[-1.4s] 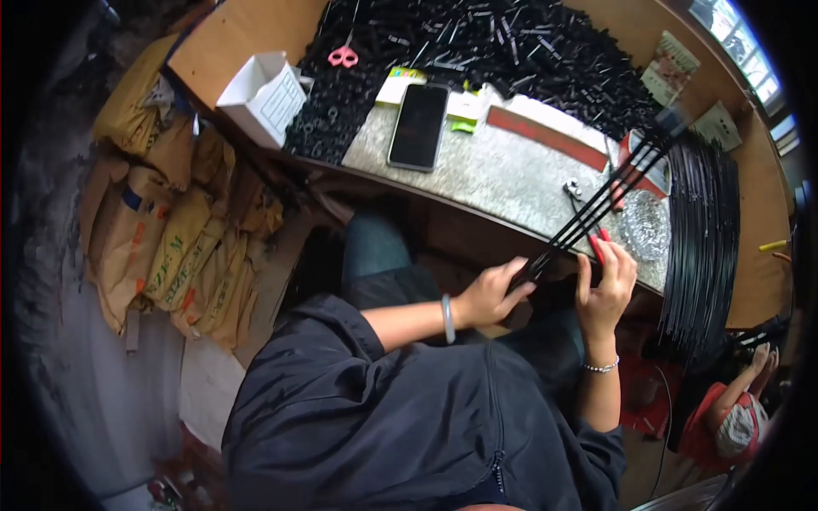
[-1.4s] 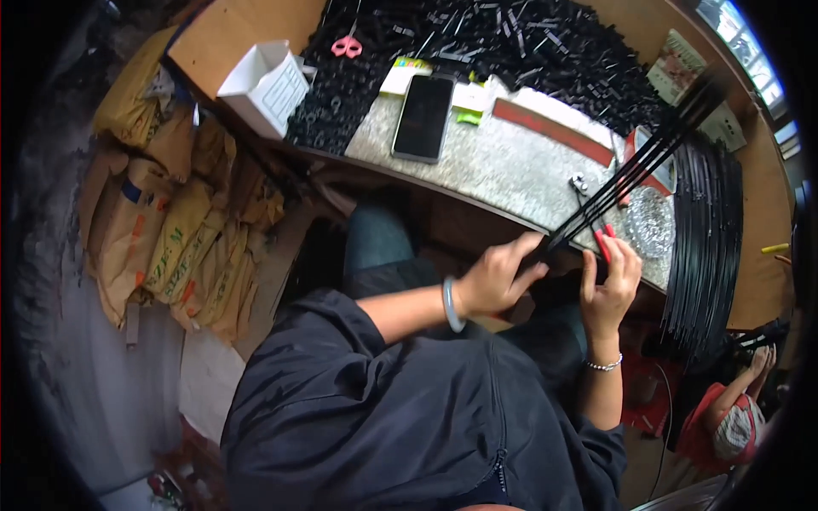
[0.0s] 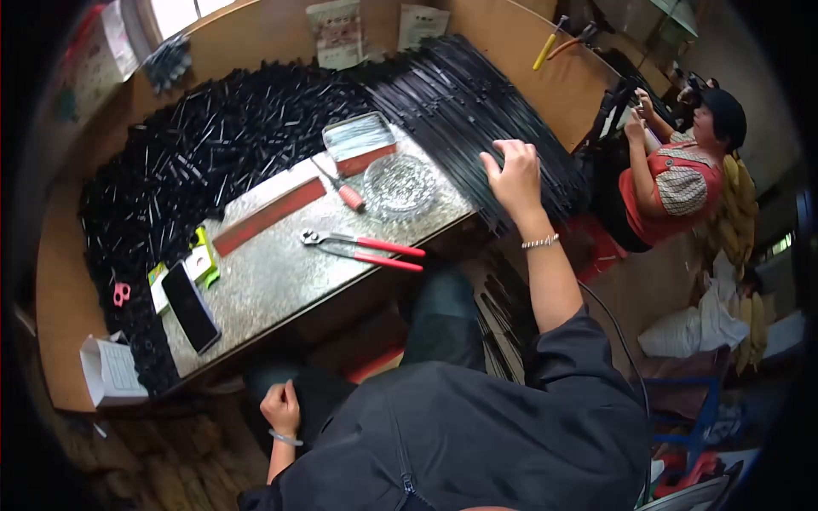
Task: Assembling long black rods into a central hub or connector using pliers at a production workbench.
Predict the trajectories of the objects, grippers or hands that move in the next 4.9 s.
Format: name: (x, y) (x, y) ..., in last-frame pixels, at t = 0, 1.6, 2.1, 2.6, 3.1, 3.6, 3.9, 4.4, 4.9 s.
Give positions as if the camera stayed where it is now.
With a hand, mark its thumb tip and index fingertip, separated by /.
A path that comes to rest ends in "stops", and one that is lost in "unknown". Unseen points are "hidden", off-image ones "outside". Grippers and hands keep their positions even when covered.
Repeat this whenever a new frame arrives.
bundle of long black ribs: hidden (528, 76) (492, 59) (413, 44) (295, 111) (229, 226) (204, 238) (192, 249) (163, 306)
left hand: (287, 382)/(287, 394) (291, 378)/(290, 388) (317, 369)/(314, 374) (335, 365)/(332, 368) (255, 225)/(157, 187) (227, 212)/(164, 157) (209, 223)/(163, 183) (206, 235)/(193, 226) (164, 270)/(157, 223)
right hand: (488, 154)/(499, 144) (543, 90)/(554, 98) (503, 72)/(514, 81) (408, 45)/(418, 49) (294, 124)/(282, 120) (307, 281)/(274, 237) (293, 275)/(272, 240) (285, 133)/(275, 122) (319, 266)/(304, 259)

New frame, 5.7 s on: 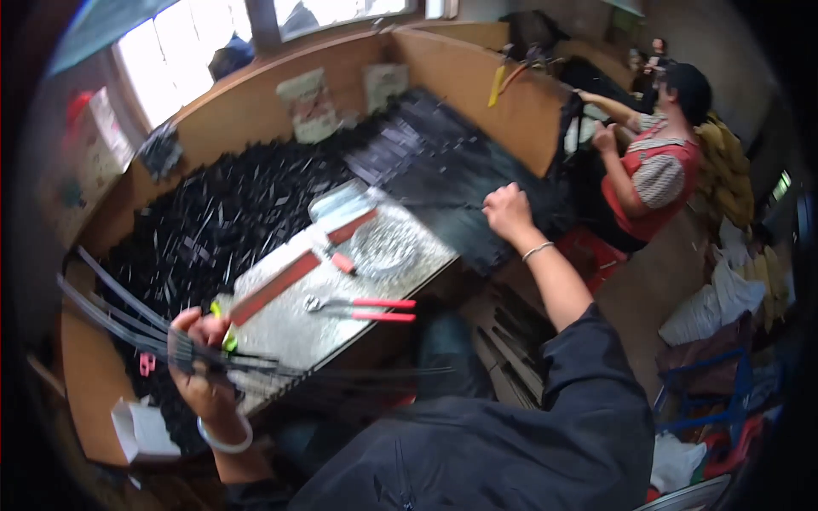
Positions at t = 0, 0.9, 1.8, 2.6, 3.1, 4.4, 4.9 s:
bundle of long black ribs: (217, 362) (231, 346) (200, 347) (227, 352) (224, 356) (247, 309) (295, 324)
left hand: (195, 339)/(189, 306) (212, 321)/(204, 280) (208, 334)/(205, 309) (210, 337)/(194, 315) (217, 343)/(197, 324) (273, 312)/(273, 297) (251, 295)/(234, 262)
right hand: (483, 210)/(488, 209) (351, 206)/(344, 194) (344, 371)/(323, 331) (514, 135)/(507, 138) (444, 313)/(375, 202) (356, 357)/(351, 377) (346, 366)/(343, 367)

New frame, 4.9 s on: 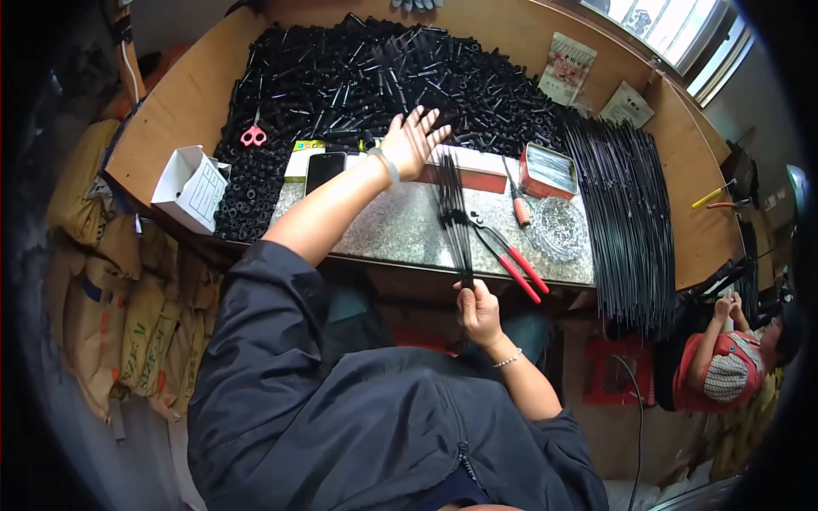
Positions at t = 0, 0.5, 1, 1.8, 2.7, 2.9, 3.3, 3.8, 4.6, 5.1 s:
bundle of long black ribs: (455, 220) (444, 237) (443, 257) (449, 250) (446, 252) (445, 260) stops
left hand: (436, 164)/(449, 127) (448, 284)/(472, 278) (435, 283)/(476, 280) (445, 281)/(479, 280) (444, 275)/(485, 276) (444, 277)/(484, 279) stops
right hand: (463, 290)/(457, 287) (497, 284)/(506, 273) (465, 227)/(477, 219) (453, 185)/(456, 186) (492, 184)/(499, 182) (543, 172)/(548, 173) (551, 174)/(553, 171) (486, 167)/(486, 165) (470, 166)/(472, 165) (466, 164)/(470, 165)

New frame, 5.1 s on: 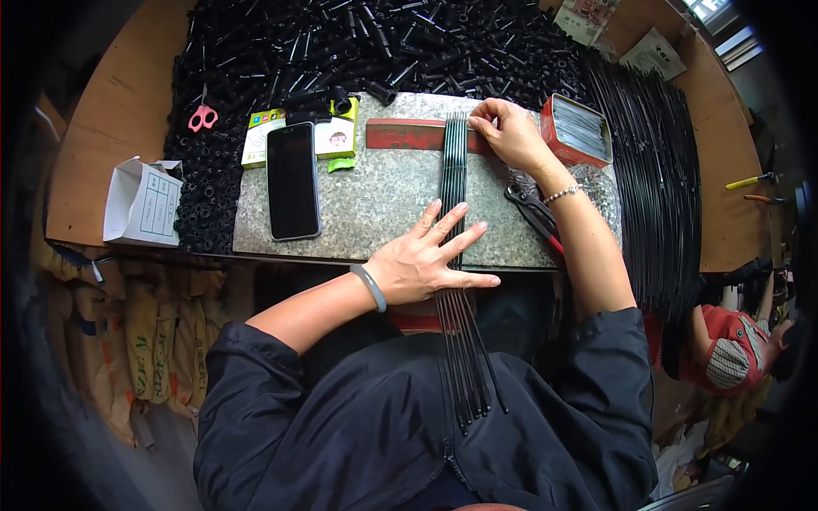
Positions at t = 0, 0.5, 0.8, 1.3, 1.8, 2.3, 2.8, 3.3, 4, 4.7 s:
right hand: (471, 120)/(475, 120) (471, 121)/(474, 120) (469, 122)/(471, 119) (465, 120)/(465, 112) (544, 105)/(553, 105) (550, 100)/(550, 98) (469, 116)/(469, 117) (463, 114)/(468, 117) (465, 114)/(465, 115) (459, 107)/(453, 102)

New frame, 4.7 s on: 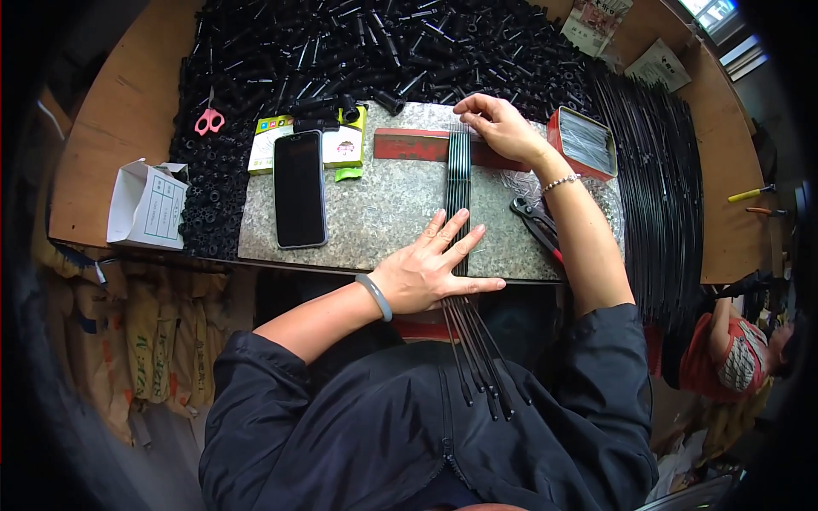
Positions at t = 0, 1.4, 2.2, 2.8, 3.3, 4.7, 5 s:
bundle of long black ribs: (458, 262) (469, 328) (467, 328) (464, 332) (461, 335) (590, 363) (492, 371)
thin silver wire: hidden (555, 359) (537, 362) (517, 366) (498, 376) hidden hidden
left hand: (455, 278)/(506, 283) (501, 350)/(522, 333) (501, 352)/(519, 335) (501, 364)/(517, 340) (499, 366)/(500, 338) (490, 330)/(502, 285) (429, 367)/(413, 366)
right hand: (462, 120)/(456, 114) (576, 359)/(581, 365) (560, 357)/(563, 363) (540, 362)/(541, 367) (530, 372)/(526, 377) (665, 385)/(637, 386) (510, 473)/(531, 436)

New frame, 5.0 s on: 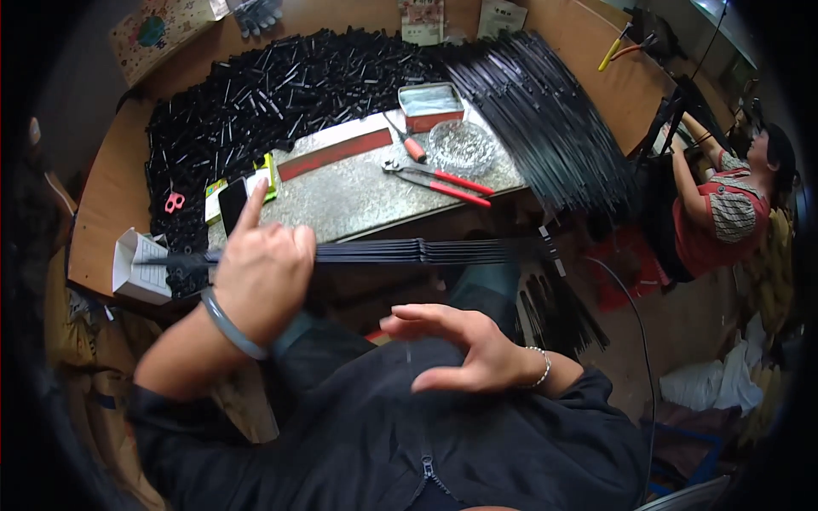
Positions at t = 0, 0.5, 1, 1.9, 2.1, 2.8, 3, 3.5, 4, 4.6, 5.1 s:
bundle of long black ribs: (364, 253) (383, 266) (387, 292) (394, 332) (405, 342) (409, 323) (410, 320) (412, 320) (407, 327) (396, 347) (394, 346)
thin silver wire: hidden hidden hidden (383, 231) (391, 232) (399, 224) (392, 229) (391, 230) (392, 231) (379, 249) (381, 251)
thin silver wire: hidden hidden hidden (388, 237) (398, 239) (404, 230) (402, 233) (402, 235) (405, 237) (389, 255) (383, 258)
black plastic hub pieces: hidden hidden hidden hidden hidden (310, 119) (358, 104) (339, 116) (311, 135) (314, 254) (327, 246)
left hand: (300, 251)/(295, 259) (370, 317)/(400, 266) (306, 292)/(394, 190) (351, 246)/(363, 230) (348, 223)/(349, 195) (308, 130)/(294, 120) (359, 110)/(355, 98) (363, 114)/(360, 109) (318, 123)/(323, 131) (328, 251)/(348, 246) (340, 243)/(353, 241)
right hand: (429, 353)/(408, 286) (362, 275)/(360, 279) (417, 244)/(380, 249) (374, 262)/(365, 283) (388, 258)/(379, 285) (393, 250)/(385, 275) (391, 249)/(382, 275) (392, 255)/(382, 276) (395, 257)/(387, 270) (380, 279)/(380, 285) (378, 282)/(377, 291)

